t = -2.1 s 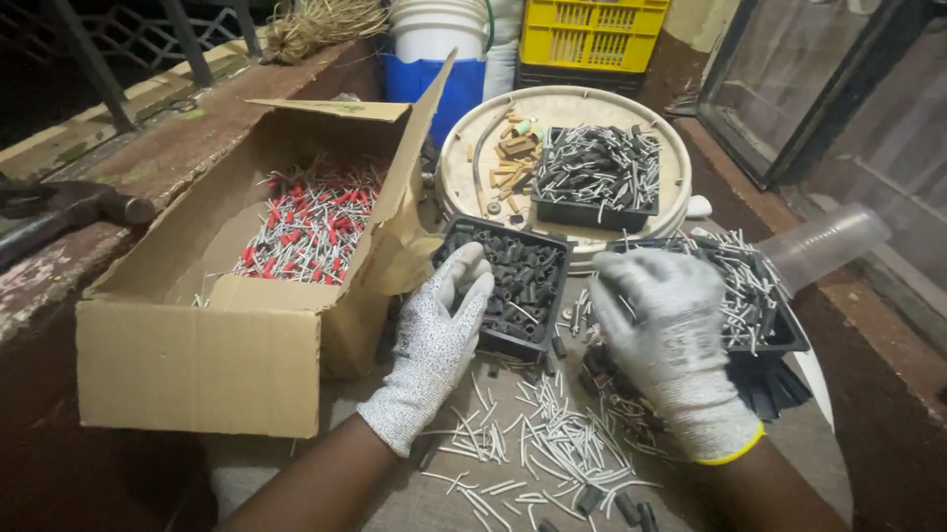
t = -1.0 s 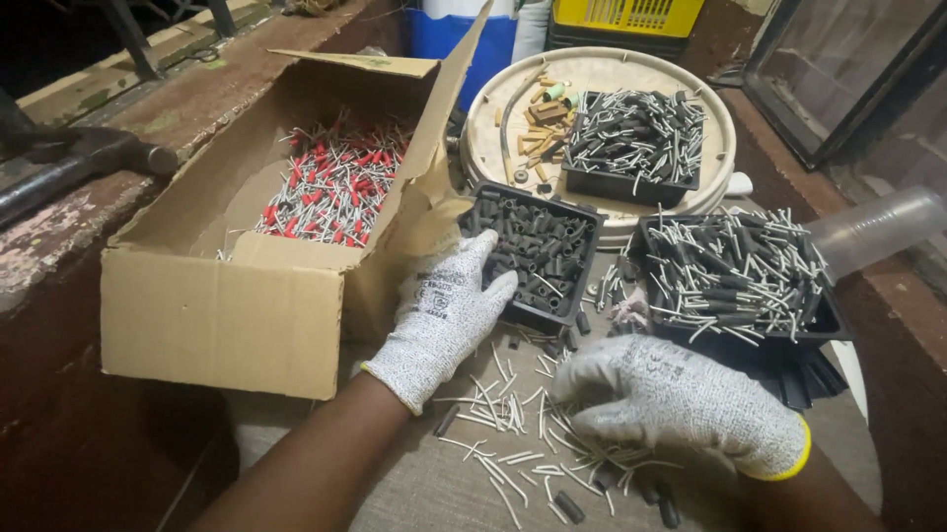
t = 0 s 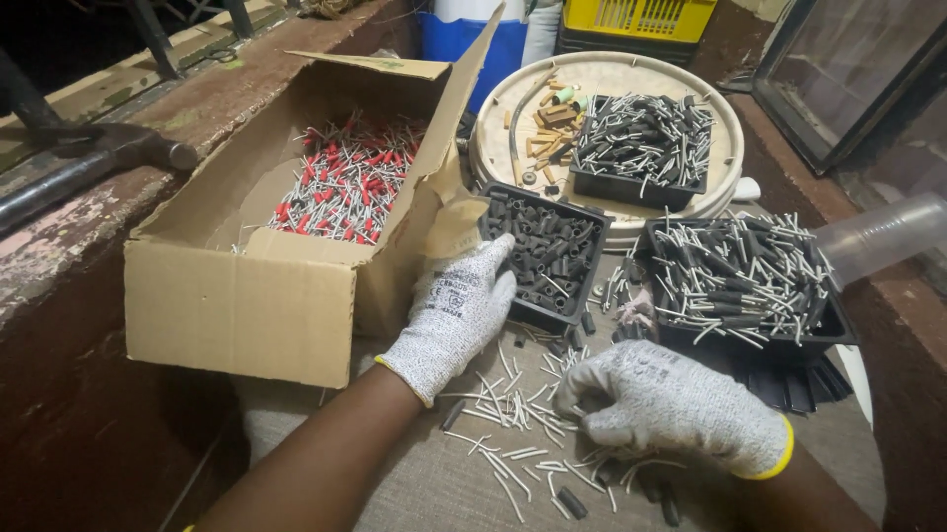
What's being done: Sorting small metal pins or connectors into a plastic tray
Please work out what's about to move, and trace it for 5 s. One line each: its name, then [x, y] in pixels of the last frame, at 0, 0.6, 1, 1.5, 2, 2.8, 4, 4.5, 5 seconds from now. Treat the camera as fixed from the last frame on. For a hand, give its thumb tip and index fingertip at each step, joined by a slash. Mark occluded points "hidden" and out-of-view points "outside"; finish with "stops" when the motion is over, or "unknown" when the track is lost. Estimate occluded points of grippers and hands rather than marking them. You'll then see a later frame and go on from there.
small black sleeve: hidden hidden hidden hidden hidden [618, 256] [592, 242] [598, 241] [602, 246]
thin metal pin: hidden [603, 363] [629, 307] [667, 223] [643, 260] [643, 257] [621, 240] [624, 241] [630, 245]
left hand: [511, 275]/[512, 240] [521, 265]/[526, 243] [565, 268]/[556, 249] [574, 254]/[586, 206] [603, 269]/[617, 197] [623, 278]/[605, 247] [568, 269]/[575, 223] [507, 233]/[564, 218] [561, 271]/[582, 233]
right hand: [601, 431]/[574, 430] [621, 339]/[595, 318] [617, 290]/[600, 271] [662, 235]/[669, 212] [677, 288]/[667, 259] [653, 256]/[642, 238] [519, 392]/[521, 369] [656, 275]/[647, 249] [661, 268]/[659, 256]

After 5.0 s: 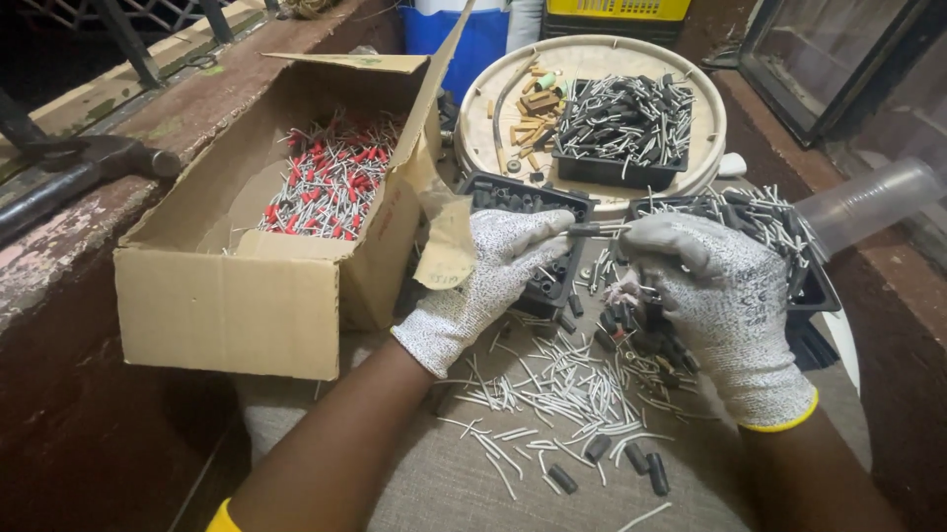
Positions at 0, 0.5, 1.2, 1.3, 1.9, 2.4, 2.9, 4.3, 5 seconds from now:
small black sleeve: [583, 231] [584, 236] [580, 238] [587, 243] [456, 180] [346, 127] [396, 89] [577, 255] [571, 244]
thin metal pin: hidden hidden hidden hidden hidden hidden [490, 346] [604, 246] hidden
left hand: [544, 257]/[563, 218] [567, 257]/[575, 222] [562, 251]/[579, 222] [575, 262]/[587, 233] [585, 287]/[577, 290] [350, 146]/[358, 159] [398, 113]/[394, 127] [574, 270]/[571, 253] [575, 262]/[573, 237]
right hand: [635, 248]/[632, 236] [639, 241]/[648, 219] [596, 258]/[608, 207] [601, 255]/[607, 220] [599, 268]/[596, 244] [564, 284]/[550, 237] [506, 365]/[490, 348] [625, 224]/[645, 180] [584, 224]/[590, 211]

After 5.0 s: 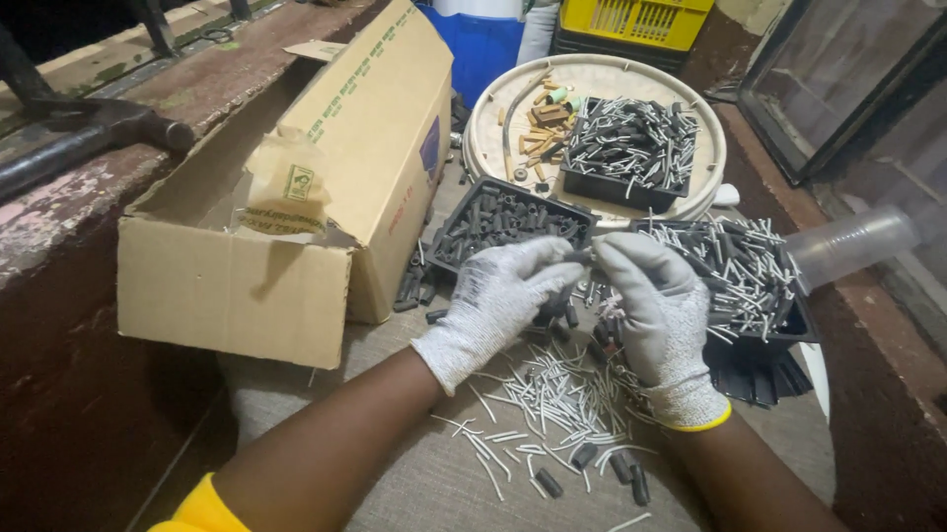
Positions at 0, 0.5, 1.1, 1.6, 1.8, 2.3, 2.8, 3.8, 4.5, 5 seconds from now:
small black sleeve: [579, 256] [569, 262] [727, 223] hidden hidden hidden hidden hidden hidden hidden
left hand: [581, 273]/[580, 248] [566, 236]/[568, 233] [528, 233]/[535, 207] [527, 224]/[535, 206] [524, 227]/[531, 206] [519, 225]/[525, 200] [475, 198]/[467, 167] [461, 186]/[452, 162] [463, 190]/[456, 166] [477, 193]/[472, 172]
right hand: [596, 238]/[601, 226] [579, 250]/[589, 235] [735, 233]/[743, 223] [694, 264]/[692, 247] [682, 260]/[694, 250] [686, 257]/[696, 260] [632, 217]/[628, 212] [528, 256]/[504, 243] [504, 280]/[488, 258] [509, 254]/[509, 238]

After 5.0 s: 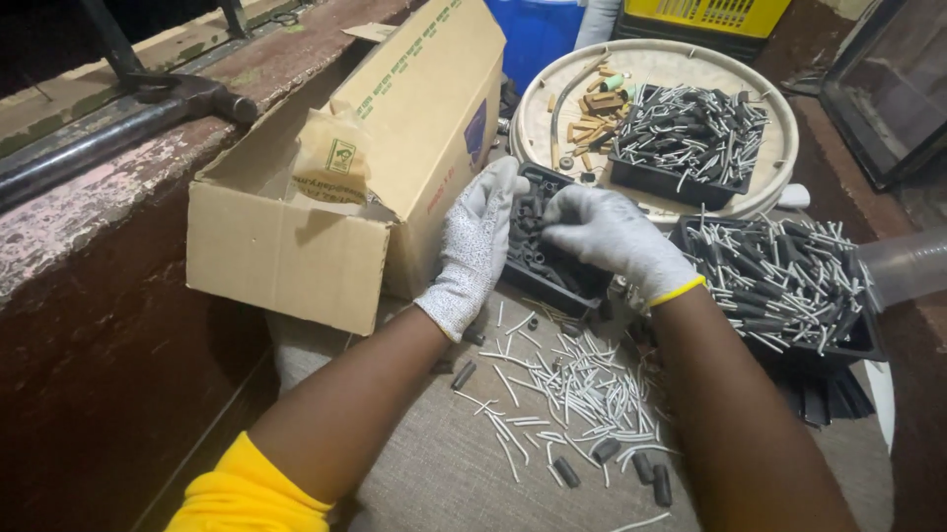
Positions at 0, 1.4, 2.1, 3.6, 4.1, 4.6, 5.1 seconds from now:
small black sleeve: hidden hidden [581, 207] [587, 214] [589, 220] [568, 179] [571, 181]
thin metal pin: hidden [504, 349] [630, 173] [608, 205] [602, 180] [596, 154] hidden
left hand: [520, 177]/[517, 157] [550, 203]/[545, 163] [576, 229]/[581, 197] [582, 237]/[587, 192] [584, 239]/[573, 237] [560, 214]/[554, 189] [558, 210]/[551, 186]
right hand: [548, 241]/[549, 226] [522, 363]/[509, 353] [602, 179]/[615, 146] [611, 201]/[607, 196] [617, 197]/[612, 195] [528, 340]/[506, 314] [522, 350]/[513, 338]

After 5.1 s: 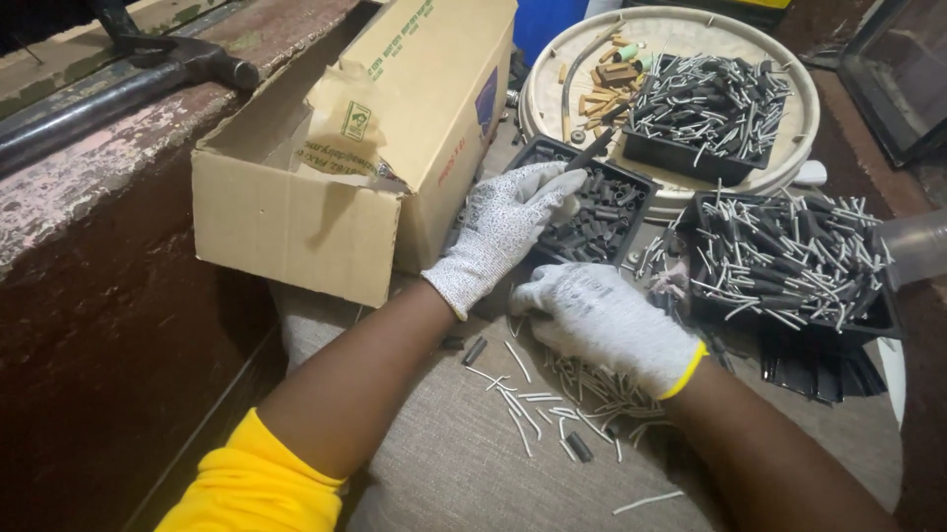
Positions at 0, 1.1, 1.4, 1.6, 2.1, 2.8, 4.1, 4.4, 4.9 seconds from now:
small black sleeve: [587, 152] [612, 195] [602, 195] [600, 178] [589, 164] [596, 181] [615, 200] [603, 198] [659, 186]
left hand: [573, 182]/[566, 158] [601, 221]/[606, 205] [593, 218]/[601, 203] [593, 206]/[597, 189] [587, 198]/[580, 175] [600, 206]/[588, 186] [604, 226]/[611, 218] [609, 225]/[608, 197] [626, 221]/[613, 164]
right hand: [534, 325]/[525, 314] [654, 168]/[651, 167] [634, 179]/[625, 168] [653, 158]/[622, 143] [516, 353]/[502, 335] [517, 372]/[513, 362] [641, 169]/[652, 151] [599, 185]/[623, 163] [666, 157]/[681, 132]

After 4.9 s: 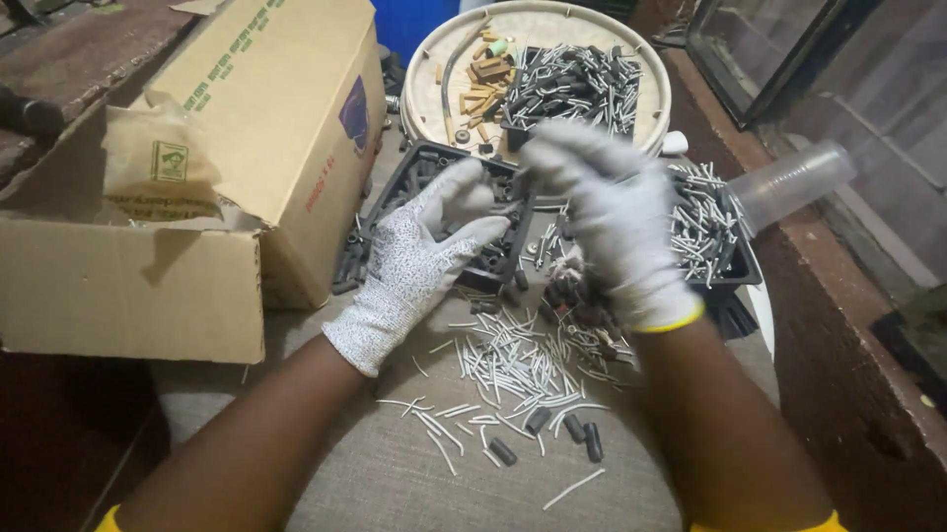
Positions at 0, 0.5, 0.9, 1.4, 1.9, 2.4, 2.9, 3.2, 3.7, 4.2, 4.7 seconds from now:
small black sleeve: hidden hidden hidden hidden hidden hidden hidden hidden hidden [415, 203] [411, 176]
left hand: [502, 219]/[482, 162] [455, 181]/[446, 147] [445, 189]/[439, 151] [443, 175]/[443, 155] [391, 159]/[378, 128] [361, 140]/[350, 120] [364, 153]/[356, 134] [354, 140]/[364, 127] [353, 134]/[378, 125] [454, 214]/[443, 176] [435, 180]/[426, 156]
right hand: [522, 152]/[533, 125] [626, 184]/[609, 172] [633, 188]/[640, 166] [641, 182]/[637, 158] [466, 188]/[452, 167] [429, 156]/[420, 141] [386, 231]/[362, 201] [383, 230]/[374, 204] [396, 228]/[375, 208] [398, 201]/[416, 186] [455, 302]/[443, 277]

